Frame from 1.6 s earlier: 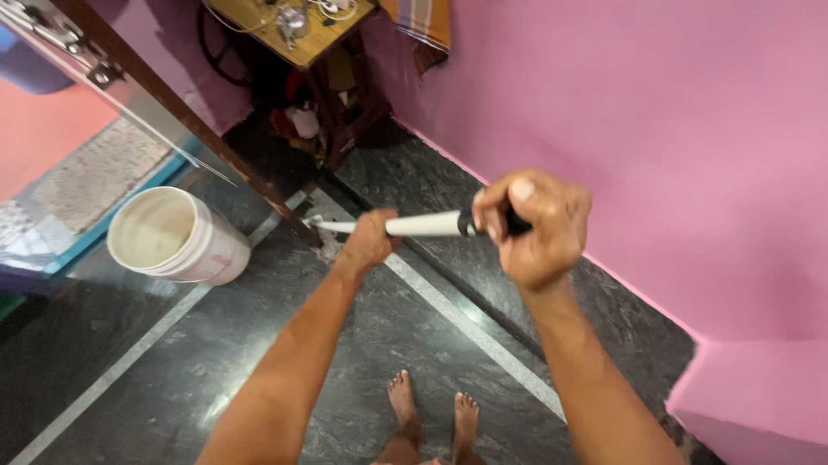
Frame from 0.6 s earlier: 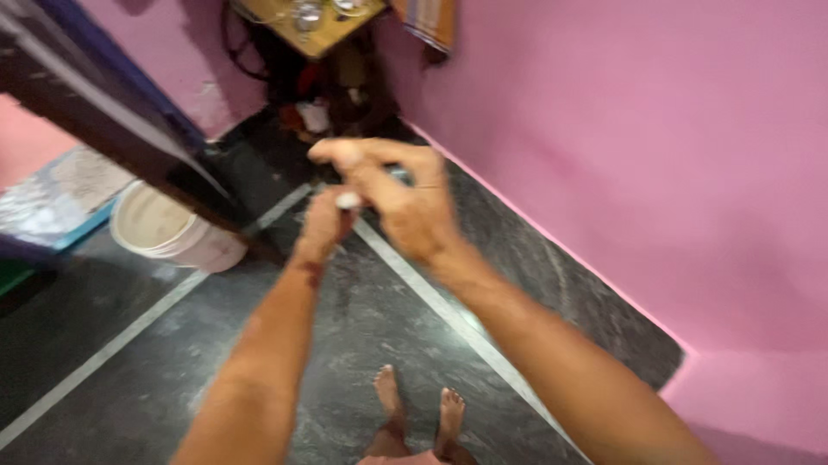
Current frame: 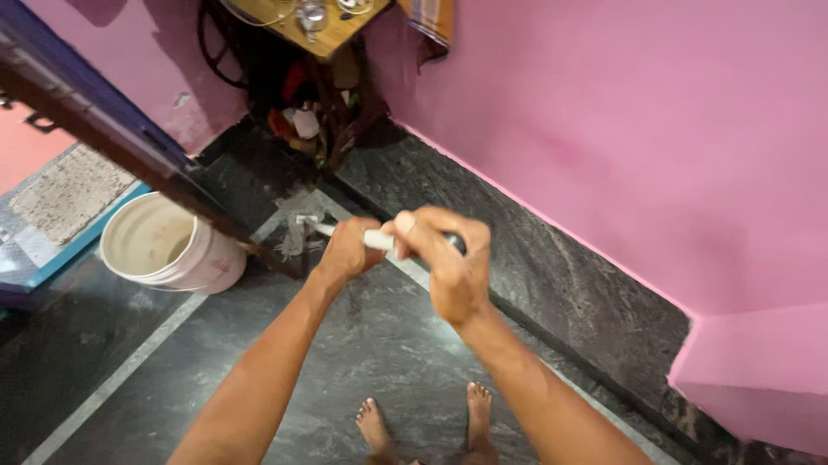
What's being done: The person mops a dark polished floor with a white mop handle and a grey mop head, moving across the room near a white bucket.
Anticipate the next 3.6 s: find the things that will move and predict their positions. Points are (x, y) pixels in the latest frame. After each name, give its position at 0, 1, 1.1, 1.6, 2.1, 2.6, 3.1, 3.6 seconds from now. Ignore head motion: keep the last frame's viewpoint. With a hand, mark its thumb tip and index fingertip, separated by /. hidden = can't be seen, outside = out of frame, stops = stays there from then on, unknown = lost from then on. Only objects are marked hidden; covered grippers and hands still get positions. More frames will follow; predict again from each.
white-handled mop with grey head: (356, 235) (285, 212) (262, 201) (248, 207) (252, 207) (275, 218) (239, 205) (235, 196)
left hand: (381, 245)/(377, 239) (296, 231)/(306, 224) (270, 217)/(285, 211) (289, 241)/(272, 241) (295, 247)/(279, 239) (310, 262)/(301, 246) (266, 224)/(272, 227) (255, 224)/(258, 228)
right hand: (413, 224)/(394, 240) (261, 247)/(257, 239) (226, 242)/(225, 234) (203, 254)/(206, 240) (212, 258)/(217, 258) (255, 259)/(254, 259) (209, 237)/(215, 245) (182, 212)/(189, 220)

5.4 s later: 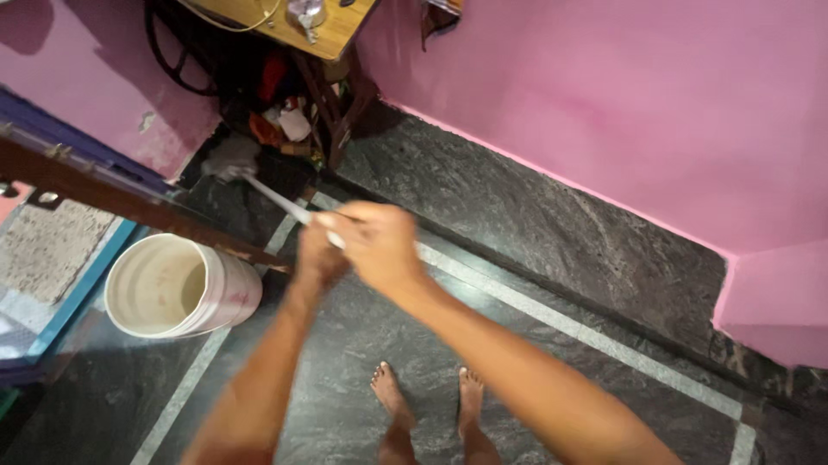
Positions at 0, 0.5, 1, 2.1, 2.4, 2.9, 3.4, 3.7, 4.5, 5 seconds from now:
white-handled mop with grey head: (308, 218) (265, 207) (296, 219) (319, 249) (262, 201) (318, 215) (326, 252) (280, 236) (306, 214) (327, 205)
left hand: (346, 220)/(353, 228) (316, 194)/(318, 198) (336, 209)/(331, 210) (380, 264)/(363, 264) (283, 201)/(307, 204) (374, 209)/(357, 204) (380, 252)/(374, 256) (318, 211)/(326, 213) (329, 232)/(337, 233) (384, 230)/(377, 228)
right hand: (323, 216)/(325, 226) (258, 190)/(266, 195) (309, 173)/(307, 175) (342, 268)/(336, 272) (261, 193)/(263, 197) (346, 159)/(339, 162) (357, 261)/(349, 268) (244, 233)/(235, 232) (293, 250)/(295, 261) (343, 231)/(355, 244)

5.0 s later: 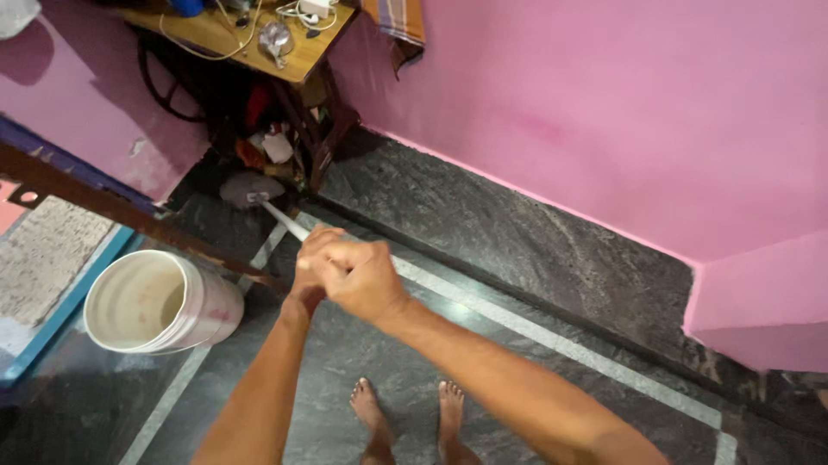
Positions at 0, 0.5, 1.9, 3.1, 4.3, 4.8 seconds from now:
white-handled mop with grey head: (304, 235) (328, 241) (321, 237) (369, 261) outside outside
left hand: (362, 258)/(356, 256) (363, 246)/(356, 253) (366, 234)/(365, 227) (461, 229)/(463, 241) (480, 460)/(473, 443) (461, 455)/(459, 442)
right hand: (315, 260)/(328, 273) (342, 281)/(341, 284) (560, 156)/(523, 174) (716, 337)/(640, 296) outside outside

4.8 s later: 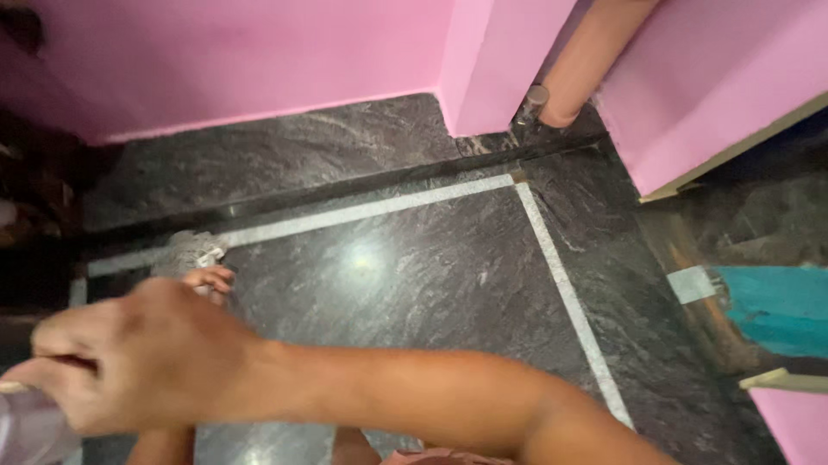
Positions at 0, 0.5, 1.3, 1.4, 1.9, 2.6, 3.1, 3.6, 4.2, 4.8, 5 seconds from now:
white-handled mop with grey head: (204, 284) (238, 303) (181, 277) (199, 275) (186, 270) (245, 281) (206, 328) (180, 271) (145, 430) (177, 383) outside
left hand: (216, 270)/(220, 268) (275, 303)/(279, 299) (243, 277)/(237, 272) (248, 282)/(241, 278) (255, 272)/(251, 270) (285, 265)/(275, 277) (254, 293)/(248, 308) (235, 232)/(232, 233) (201, 391)/(197, 400) (227, 335)/(225, 342) (226, 459)/(221, 461)
right hand: (35, 384)/(114, 391) (249, 378)/(266, 383) (169, 302)/(190, 313) (211, 287)/(215, 295) (185, 289)/(176, 301) (269, 204)/(290, 222) (127, 235)/(165, 241) (130, 114)/(145, 132) (72, 404)/(96, 407) (158, 266)/(179, 277) (167, 408)/(183, 411)

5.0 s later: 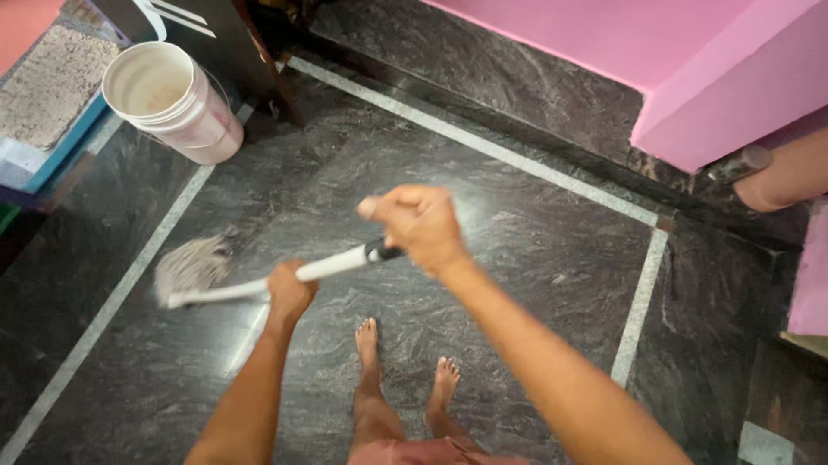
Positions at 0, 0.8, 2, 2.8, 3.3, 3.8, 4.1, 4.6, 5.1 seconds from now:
white-handled mop with grey head: (287, 278) (375, 146) (442, 159) (296, 281) (351, 172) (242, 324) (244, 300) (315, 192) (233, 336)
left hand: (314, 273)/(310, 271) (401, 148)/(398, 145) (465, 154)/(461, 140) (318, 269)/(310, 271) (387, 169)/(383, 165) (283, 307)/(284, 306) (292, 270)/(291, 277) (376, 172)/(369, 168) (267, 306)/(263, 311)
right hand: (362, 206)/(367, 217) (406, 52)/(414, 102) (490, 152)/(486, 168) (324, 243)/(325, 244) (412, 118)/(426, 156) (299, 251)/(308, 264) (275, 198)/(295, 212) (391, 96)/(388, 155) (209, 262)/(221, 261)

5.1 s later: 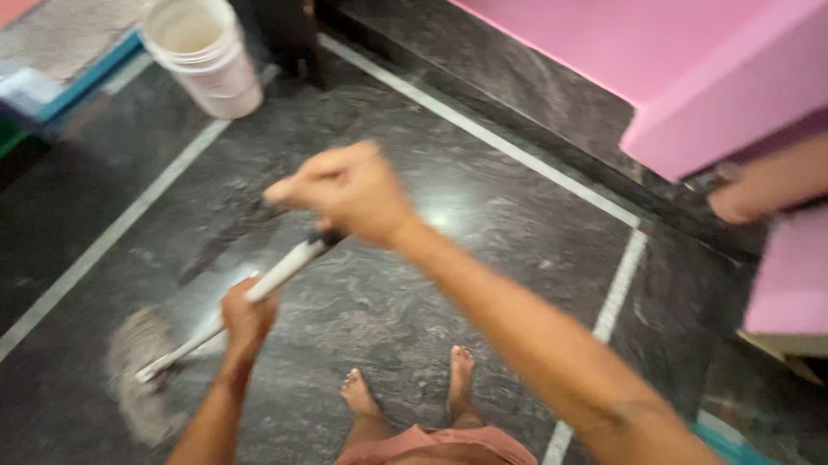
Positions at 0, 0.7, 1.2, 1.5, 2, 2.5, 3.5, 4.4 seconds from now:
white-handled mop with grey head: (250, 300) (437, 163) (331, 277) (350, 276) (445, 146) (322, 241) (419, 143) (486, 172)
left hand: (269, 286)/(265, 291) (445, 183)/(440, 172) (336, 278)/(332, 280) (360, 276)/(356, 278) (458, 168)/(455, 156) (344, 252)/(341, 253) (422, 156)/(413, 162) (471, 187)/(459, 188)
right hand: (270, 193)/(276, 197) (511, 170)/(488, 174) (414, 189)/(416, 197) (447, 188)/(445, 196) (537, 131)/(525, 136) (446, 165)/(441, 168) (499, 44)/(503, 93) (500, 196)/(483, 210)

